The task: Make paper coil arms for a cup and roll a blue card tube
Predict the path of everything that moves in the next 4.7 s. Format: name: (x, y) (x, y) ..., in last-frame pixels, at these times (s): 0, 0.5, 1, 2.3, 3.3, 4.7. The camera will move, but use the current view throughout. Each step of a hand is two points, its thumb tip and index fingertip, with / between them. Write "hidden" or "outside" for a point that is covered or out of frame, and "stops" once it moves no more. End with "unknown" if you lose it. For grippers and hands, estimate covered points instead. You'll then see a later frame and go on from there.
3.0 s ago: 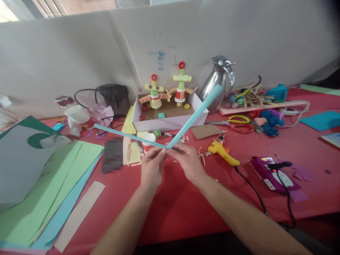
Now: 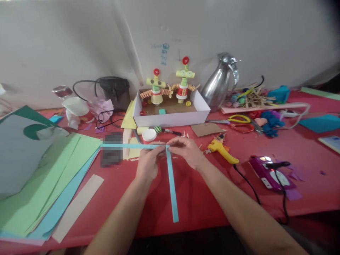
joined light blue paper strips: (167, 147) (170, 145) (169, 144) (169, 142) (176, 139) (169, 149)
left hand: (167, 145)/(164, 145) (169, 145)/(167, 141) (167, 145)/(162, 143) (167, 144)/(167, 144) (160, 140)/(156, 135) (166, 147)/(169, 145)
right hand: (168, 148)/(168, 145) (170, 149)/(174, 139) (169, 147)/(169, 142) (170, 144)/(168, 145) (177, 138)/(178, 141) (168, 153)/(166, 150)

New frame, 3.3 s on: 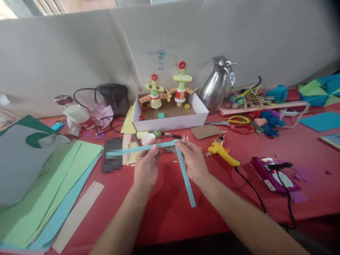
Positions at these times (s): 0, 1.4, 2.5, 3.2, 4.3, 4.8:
joined light blue paper strips: (175, 143) (168, 153) (166, 146) (165, 148) (167, 152) (167, 153)
left hand: (159, 145)/(155, 140) (166, 151)/(169, 150) (166, 150)/(165, 144) (165, 148)/(166, 148) (168, 152)/(167, 151) (168, 152)/(166, 152)
right hand: (176, 142)/(177, 145) (167, 157)/(165, 155) (167, 150)/(165, 148) (169, 148)/(169, 142) (168, 154)/(164, 151) (167, 155)/(164, 152)

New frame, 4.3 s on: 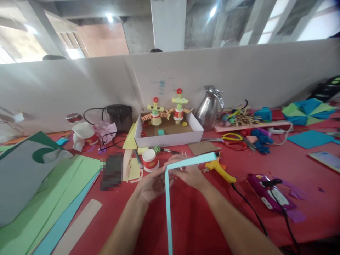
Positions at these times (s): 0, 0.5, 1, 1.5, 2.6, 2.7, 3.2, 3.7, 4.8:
left hand: (168, 167)/(167, 167) (168, 168)/(166, 168) (167, 170)/(167, 170) (166, 167)/(165, 167) (167, 169)/(164, 166) (167, 168)/(164, 165) (167, 167)/(163, 166) (165, 165)/(163, 160) (166, 167)/(165, 162)

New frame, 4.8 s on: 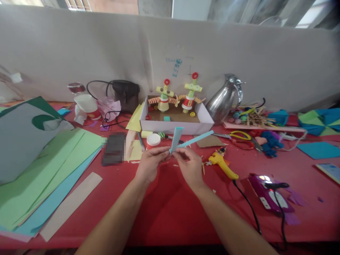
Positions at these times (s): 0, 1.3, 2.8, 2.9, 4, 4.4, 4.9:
right hand: (175, 152)/(173, 152) (172, 153)/(178, 151) (173, 156)/(172, 149) (173, 157)/(170, 148) (178, 159)/(169, 154) (178, 158)/(171, 155) (173, 154)/(174, 153)

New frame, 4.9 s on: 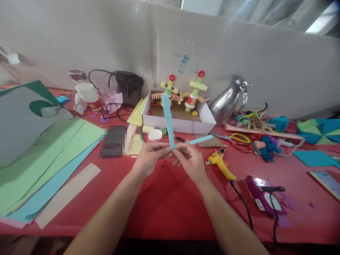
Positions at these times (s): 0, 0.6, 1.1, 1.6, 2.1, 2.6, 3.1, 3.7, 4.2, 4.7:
joined light blue paper strips: (173, 148) (172, 147) (173, 145) (175, 147) (173, 152) (174, 152) (176, 150) (177, 144) (180, 146) (177, 146)
right hand: (174, 151)/(176, 150) (175, 149)/(179, 151) (176, 149)/(173, 146) (179, 150)/(181, 144) (177, 157)/(177, 146) (177, 154)/(176, 150) (181, 150)/(180, 151) (177, 148)/(175, 145) (180, 149)/(177, 150) (178, 149)/(176, 151)

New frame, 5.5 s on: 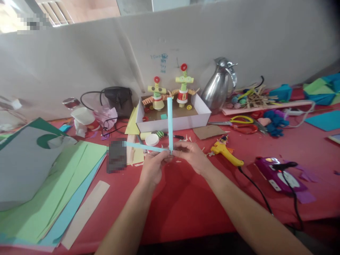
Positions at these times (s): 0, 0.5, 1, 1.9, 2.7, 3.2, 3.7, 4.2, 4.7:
joined light blue paper strips: (171, 151) (170, 151) (168, 152) (169, 148) (173, 148) (176, 155) (175, 166) stops
left hand: (171, 151)/(169, 153) (170, 150)/(168, 152) (168, 150)/(167, 152) (171, 150)/(169, 146) (169, 149)/(167, 149) (177, 163)/(179, 148) (177, 162)/(178, 159) (179, 164)/(180, 162) (176, 164)/(176, 160)
right hand: (171, 151)/(169, 148) (170, 152)/(169, 149) (172, 152)/(168, 150) (172, 152)/(170, 141) (171, 151)/(170, 150) (175, 154)/(173, 154) (174, 166)/(175, 165) (176, 169)/(180, 168) (176, 168)/(181, 167)

